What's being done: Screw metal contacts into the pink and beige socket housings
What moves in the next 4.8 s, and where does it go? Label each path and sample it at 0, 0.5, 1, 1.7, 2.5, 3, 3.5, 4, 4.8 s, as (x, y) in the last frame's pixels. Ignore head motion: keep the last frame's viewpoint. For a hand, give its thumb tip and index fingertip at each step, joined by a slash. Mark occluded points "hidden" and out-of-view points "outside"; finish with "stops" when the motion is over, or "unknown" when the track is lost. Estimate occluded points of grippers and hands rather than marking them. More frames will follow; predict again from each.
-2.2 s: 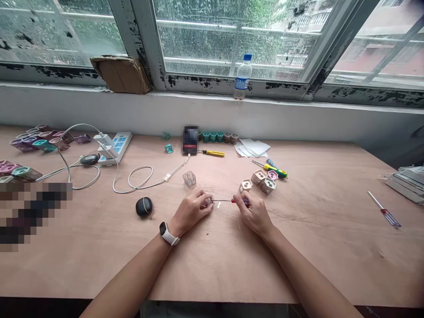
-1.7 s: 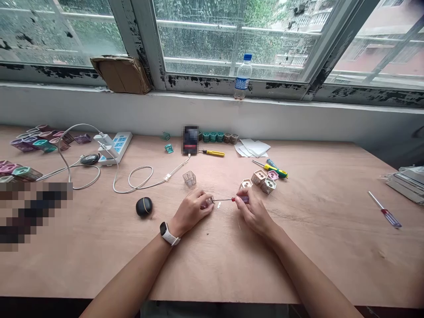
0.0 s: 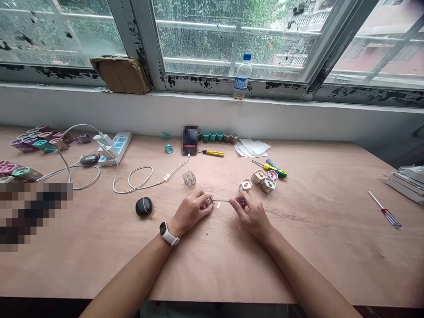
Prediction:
right hand: (232, 201)/(234, 203) (230, 202)/(233, 204) (230, 203)/(230, 201) (237, 200)/(239, 205) (240, 196)/(241, 203) (238, 195)/(237, 202) (238, 194)/(237, 201) stops

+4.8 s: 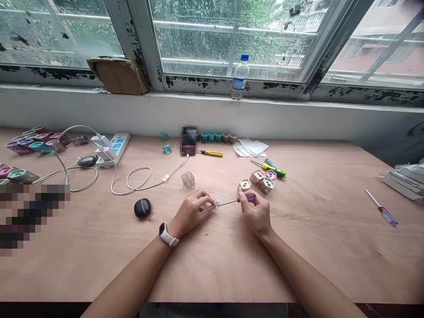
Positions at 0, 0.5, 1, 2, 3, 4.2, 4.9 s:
right hand: (239, 193)/(240, 202) (241, 192)/(241, 202) (232, 198)/(233, 205) (237, 196)/(238, 204) (234, 197)/(234, 202) (237, 193)/(238, 201) (234, 198)/(234, 207)

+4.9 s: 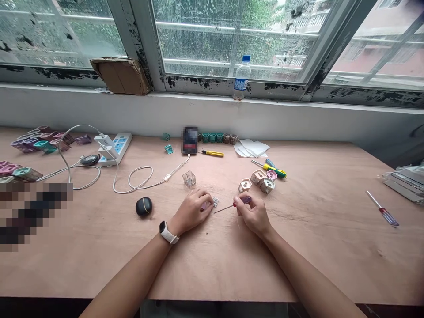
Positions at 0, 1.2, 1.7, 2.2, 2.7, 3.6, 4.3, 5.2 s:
left hand: (212, 204)/(214, 205) (216, 209)/(218, 205) (213, 206)/(217, 206) (214, 205)/(216, 207) (215, 207)/(217, 199) (216, 205)/(219, 198) (215, 206)/(219, 200) (211, 202)/(216, 197)
right hand: (234, 198)/(235, 207) (241, 190)/(240, 199) (240, 192)/(240, 201) (238, 194)/(238, 202) (238, 195)/(239, 203) (238, 196)/(239, 202) (234, 198)/(238, 204) (234, 197)/(237, 201)

